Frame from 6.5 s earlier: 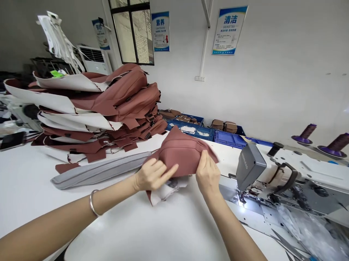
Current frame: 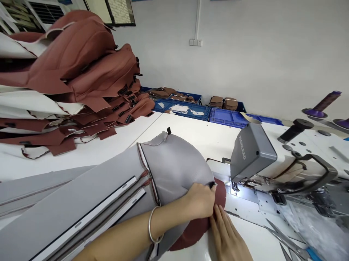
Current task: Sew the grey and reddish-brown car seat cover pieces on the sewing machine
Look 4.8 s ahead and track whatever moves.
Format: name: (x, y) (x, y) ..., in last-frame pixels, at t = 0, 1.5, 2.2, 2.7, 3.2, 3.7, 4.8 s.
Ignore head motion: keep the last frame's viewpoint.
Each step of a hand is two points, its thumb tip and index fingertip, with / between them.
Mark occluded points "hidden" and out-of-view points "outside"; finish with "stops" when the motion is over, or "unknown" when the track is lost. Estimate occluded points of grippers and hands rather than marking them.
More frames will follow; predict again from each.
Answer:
reddish-brown seat cover piece: (195, 229) (221, 231) (220, 232) (220, 229) (225, 229) (229, 230) (229, 252)
grey seat cover piece with white strips: (131, 192) (166, 185) (165, 190) (163, 187) (165, 188) (164, 188) (166, 192)
left hand: (209, 204)/(215, 187) (236, 209)/(237, 202) (236, 207)/(236, 204) (235, 203)/(234, 204) (237, 206)/(237, 205) (237, 200)/(236, 201) (235, 210)/(231, 211)
right hand: (216, 230)/(209, 213) (230, 229)/(222, 220) (235, 226)/(226, 222) (233, 223)/(225, 215) (233, 226)/(225, 220) (233, 220)/(226, 214) (223, 243)/(219, 244)

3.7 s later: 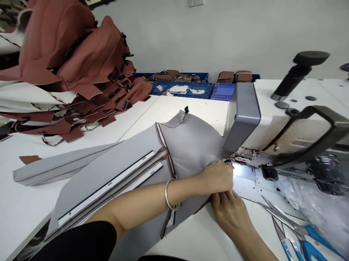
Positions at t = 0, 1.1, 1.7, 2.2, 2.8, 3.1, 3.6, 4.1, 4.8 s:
reddish-brown seat cover piece: (204, 205) (201, 218) (198, 209) (201, 204) (191, 244) (196, 233) (204, 212) (205, 212) (208, 206)
grey seat cover piece with white strips: (152, 167) (153, 170) (147, 194) (148, 188) (160, 170) (165, 167) (162, 189) (161, 194) (164, 191)
left hand: (227, 177)/(227, 178) (223, 187)/(221, 188) (217, 179)/(214, 174) (214, 180)/(216, 179) (225, 188)/(223, 187) (225, 183)/(223, 181) (222, 173)/(222, 171) (228, 176)/(222, 177) (224, 167)/(222, 170)
right hand: (219, 196)/(213, 190) (207, 215)/(204, 216) (212, 204)/(207, 193) (182, 234)/(180, 221) (211, 225)/(205, 210) (216, 216)/(210, 200) (224, 203)/(219, 195) (225, 199)/(220, 187) (224, 195)/(221, 185)

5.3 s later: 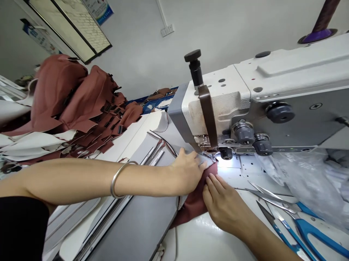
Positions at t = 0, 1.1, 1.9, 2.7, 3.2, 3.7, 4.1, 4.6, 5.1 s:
reddish-brown seat cover piece: (194, 203) (184, 208) (186, 207) (187, 217) (192, 222) (199, 219) (204, 214) (208, 206) (201, 225)
grey seat cover piece with white strips: (142, 203) (138, 182) (143, 203) (149, 206) (147, 211) (151, 211) (157, 208) (162, 205) (156, 217)
left hand: (196, 179)/(203, 168) (195, 179)/(211, 169) (194, 177)/(213, 167) (200, 181)/(216, 176) (204, 185)/(209, 183) (208, 183)/(212, 181) (211, 184)/(215, 179) (212, 181)/(216, 177) (211, 192)/(212, 180)
right hand: (210, 198)/(205, 188) (210, 200)/(204, 189) (210, 198)/(203, 186) (211, 194)/(206, 189) (210, 195)/(203, 185) (211, 194)/(204, 184) (211, 193)/(206, 189) (212, 187)/(206, 182) (211, 209)/(202, 199)

